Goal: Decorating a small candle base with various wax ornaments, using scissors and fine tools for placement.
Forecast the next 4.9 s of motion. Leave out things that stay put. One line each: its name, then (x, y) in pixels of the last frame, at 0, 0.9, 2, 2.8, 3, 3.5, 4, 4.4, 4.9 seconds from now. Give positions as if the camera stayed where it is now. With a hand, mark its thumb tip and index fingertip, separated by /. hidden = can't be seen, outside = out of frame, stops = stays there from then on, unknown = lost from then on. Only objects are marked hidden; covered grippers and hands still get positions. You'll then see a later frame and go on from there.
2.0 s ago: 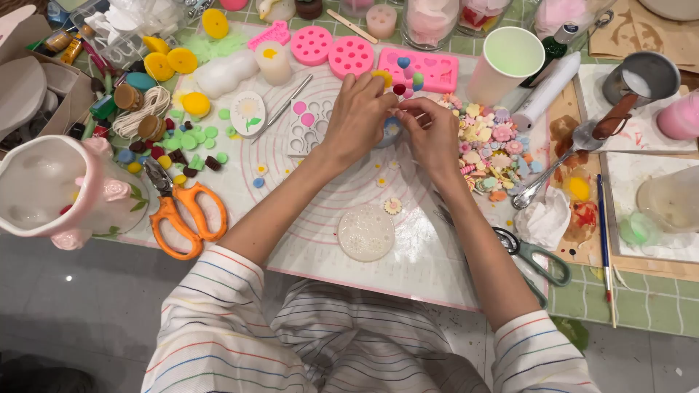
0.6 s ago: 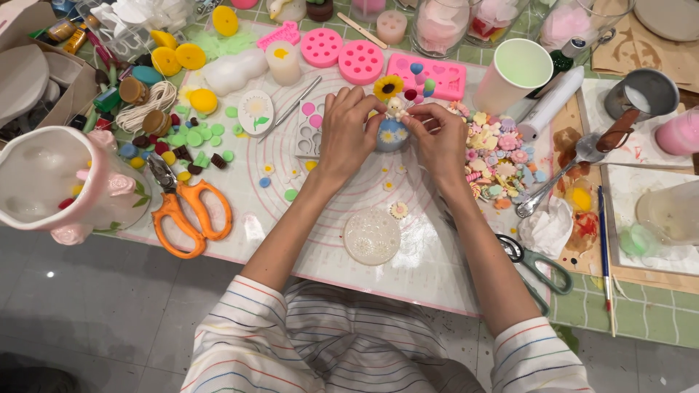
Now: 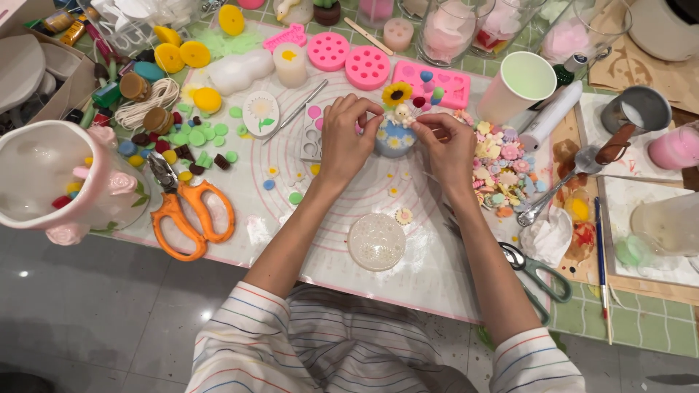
right hand: (415, 124)/(417, 121) (416, 122)/(418, 120) (415, 124)/(422, 120) (428, 121)/(430, 115) (421, 124)/(421, 112) stops

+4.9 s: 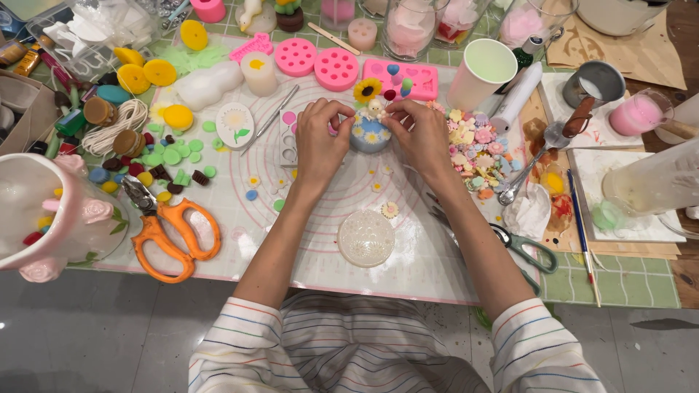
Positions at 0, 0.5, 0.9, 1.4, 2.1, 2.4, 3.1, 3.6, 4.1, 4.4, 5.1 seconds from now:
small pale pink wax flower: (381, 115) (383, 115) (383, 115) (385, 115) (383, 114) (387, 116) (398, 117) (406, 117) (402, 211) (387, 227) (317, 208)
left hand: (352, 121)/(350, 117) (352, 120)/(349, 117) (351, 120)/(350, 118) (381, 147)/(339, 84) (384, 153)/(344, 81) (386, 153)/(346, 81) (384, 154)/(350, 81) (372, 128)/(338, 67) (253, 174)/(259, 174) (284, 209)/(281, 206) outside
right hand: (384, 122)/(389, 111) (386, 121)/(392, 112) (385, 121)/(392, 112) (393, 119)/(396, 113) (389, 122)/(394, 115) (399, 116)/(400, 112) (383, 127)/(394, 121) (406, 128)/(411, 126) (407, 220)/(401, 209) (386, 241)/(384, 231) (326, 219)/(323, 197)

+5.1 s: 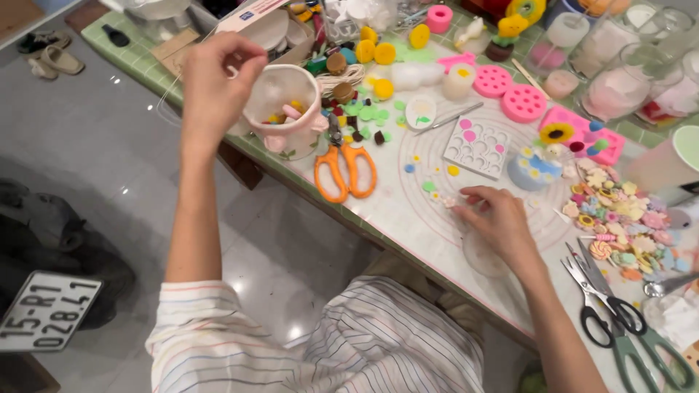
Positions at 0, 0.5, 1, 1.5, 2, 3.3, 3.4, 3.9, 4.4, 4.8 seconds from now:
black-handled scissors: (598, 300) (598, 300) (607, 317) (516, 157) (396, 42) (393, 68) (391, 67) (388, 89) (405, 79) (421, 72)
left hand: (260, 61)/(259, 56) (432, 128)/(432, 123) (481, 135)/(483, 129) outside outside (352, 12)/(352, 18) (349, 11)/(344, 17) (432, 11)/outside (417, 46)/(420, 47) (418, 47)/(419, 44)
right hand: (458, 210)/(464, 192) (655, 382)/(657, 365) (611, 343)/(625, 320) (525, 174)/(535, 155) (397, 45)/(389, 63) (385, 59)/(382, 90) (382, 61)/(382, 92) (378, 81)/(390, 100) (386, 91)/(422, 100) (398, 89)/(439, 95)

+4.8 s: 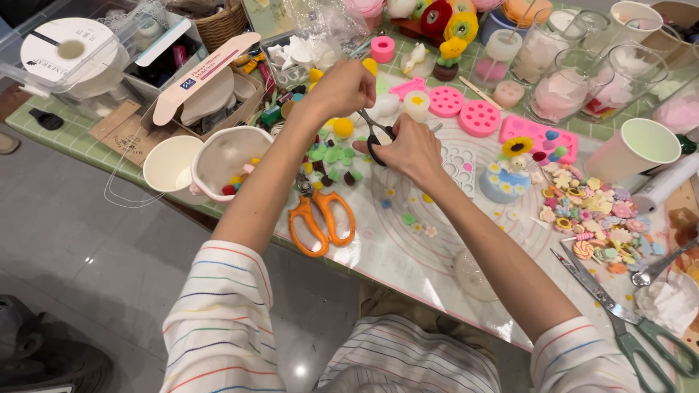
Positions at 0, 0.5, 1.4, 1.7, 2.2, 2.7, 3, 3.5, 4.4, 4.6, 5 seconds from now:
black-handled scissors: (375, 131) (376, 135) (379, 137) (385, 133) (659, 331) (676, 385) (682, 381) stops
small pale pink wax flower: (430, 231) (430, 231) (430, 231) (430, 231) (430, 231) (430, 231) (430, 231) (430, 231) (420, 252) (422, 254) (451, 260)
short thin wire piece: hidden hidden hidden hidden hidden hidden (511, 359) hidden hidden hidden (495, 315)
left hand: (367, 102)/(368, 99) (363, 107)/(365, 110) (364, 118)/(365, 116) (367, 95)/(363, 91) (424, 200)/(429, 193) (498, 307)/(500, 304) (506, 362)/(511, 362) outside (423, 254)/(421, 251) (425, 260)/(424, 253) (452, 269)/(454, 256)
right hand: (355, 149)/(398, 145) (363, 147)/(397, 144) (360, 153)/(400, 149) (368, 158)/(409, 145) (655, 360)/(683, 338) outside/(673, 366) (512, 373)/(508, 346) (505, 386)/(491, 378) (510, 323)/(497, 318) (507, 317)/(494, 309) (500, 316)/(489, 307)

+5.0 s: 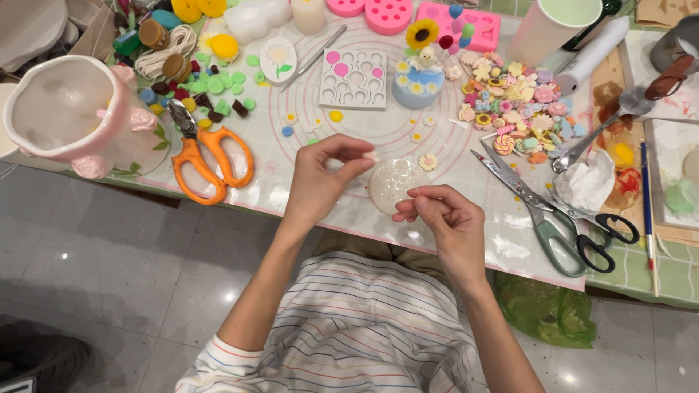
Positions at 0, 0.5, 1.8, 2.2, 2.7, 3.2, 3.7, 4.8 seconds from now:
small pale pink wax flower: (371, 156) (418, 174) (430, 177) (429, 179) (431, 182) stops
short thin wire piece: (416, 200) (424, 192) (438, 193) (436, 195) (436, 197) (435, 200) stops
left hand: (368, 164)/(370, 149) (405, 179)/(413, 160) (418, 180)/(421, 164) (417, 182)/(423, 167) (418, 184)/(425, 169) stops
right hand: (420, 199)/(410, 194) (432, 204)/(424, 199) (443, 201)/(435, 194) (443, 204)/(435, 197) (442, 206)/(434, 198) (440, 207)/(432, 201) (438, 209)/(430, 203) (442, 213)/(434, 208)

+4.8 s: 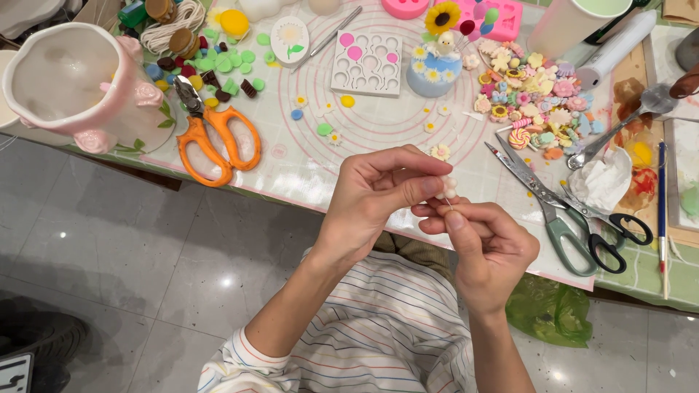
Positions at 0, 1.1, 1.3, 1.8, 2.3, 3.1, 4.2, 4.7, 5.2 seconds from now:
small pale pink wax flower: (448, 187) (452, 187) (452, 184) (452, 171) (452, 169) (454, 172) (451, 175) (434, 213) (435, 194)
short thin wire piece: (450, 204) (454, 203) (455, 200) (454, 185) (454, 183) (455, 185) (451, 187) hidden hidden
left hand: (432, 187)/(442, 172) (436, 186)/(446, 170) (437, 184)/(446, 169) (438, 171)/(446, 159) (438, 170)/(445, 158) (441, 169)/(450, 158) (436, 175)/(443, 151) (422, 222)/(437, 201) (425, 203)/(436, 189)
right hand: (456, 213)/(447, 208) (459, 211)/(452, 206) (461, 208)/(454, 203) (460, 193)/(452, 188) (457, 188)/(452, 184) (458, 190)/(453, 186) (452, 194)/(450, 186) (445, 208)/(456, 207) (449, 210)/(465, 194)

